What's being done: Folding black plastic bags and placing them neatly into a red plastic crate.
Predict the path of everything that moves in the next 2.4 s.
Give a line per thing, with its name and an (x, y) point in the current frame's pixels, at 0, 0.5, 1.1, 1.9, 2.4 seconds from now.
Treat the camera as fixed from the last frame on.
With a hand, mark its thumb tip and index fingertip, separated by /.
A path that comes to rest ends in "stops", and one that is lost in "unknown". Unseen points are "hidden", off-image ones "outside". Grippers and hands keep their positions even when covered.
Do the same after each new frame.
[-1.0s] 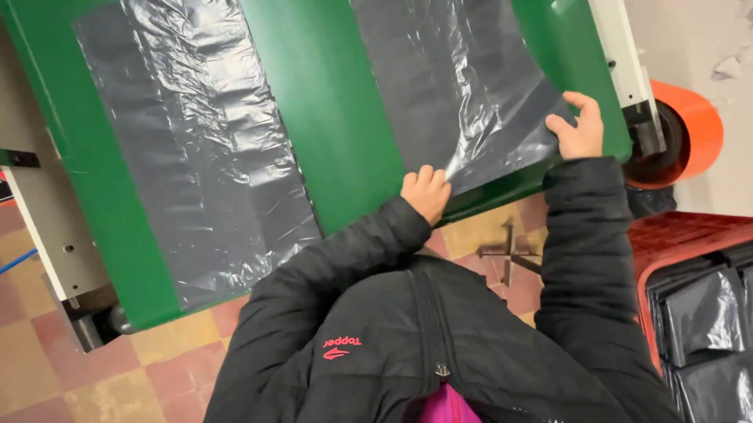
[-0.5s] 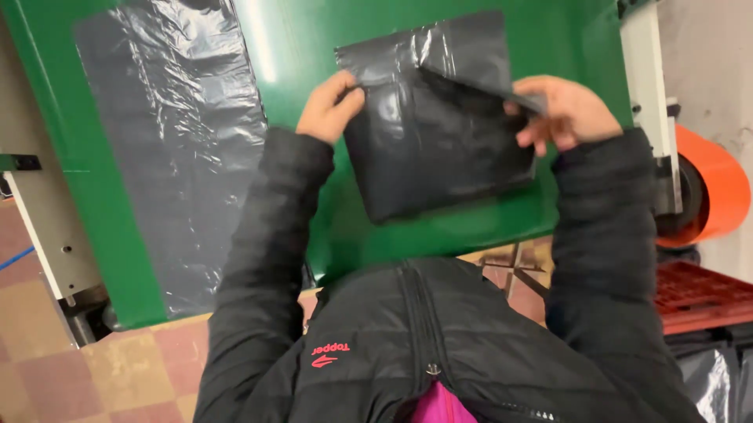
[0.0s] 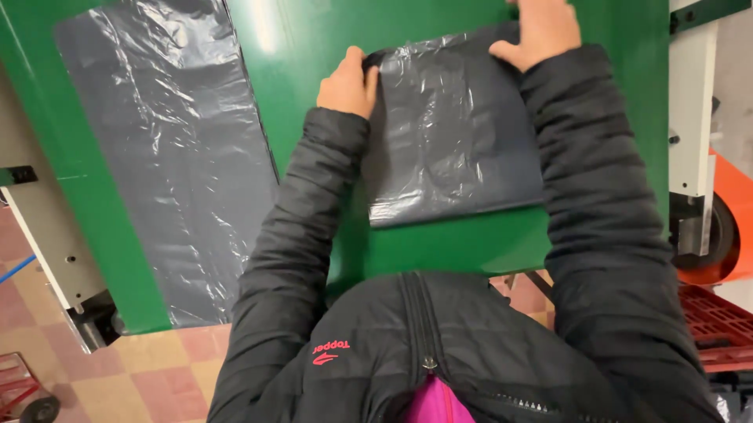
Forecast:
black plastic bag: (453, 127) (450, 166) (448, 186) (490, 184) (498, 195)
left hand: (376, 70)/(361, 60) (398, 140)/(427, 125) (402, 246)/(389, 228) (447, 171)/(437, 169) (445, 198)/(427, 186)
right hand: (499, 45)/(522, 10) (507, 120)/(504, 120) (507, 206)/(505, 205) (493, 221)/(489, 204) (509, 232)/(522, 212)

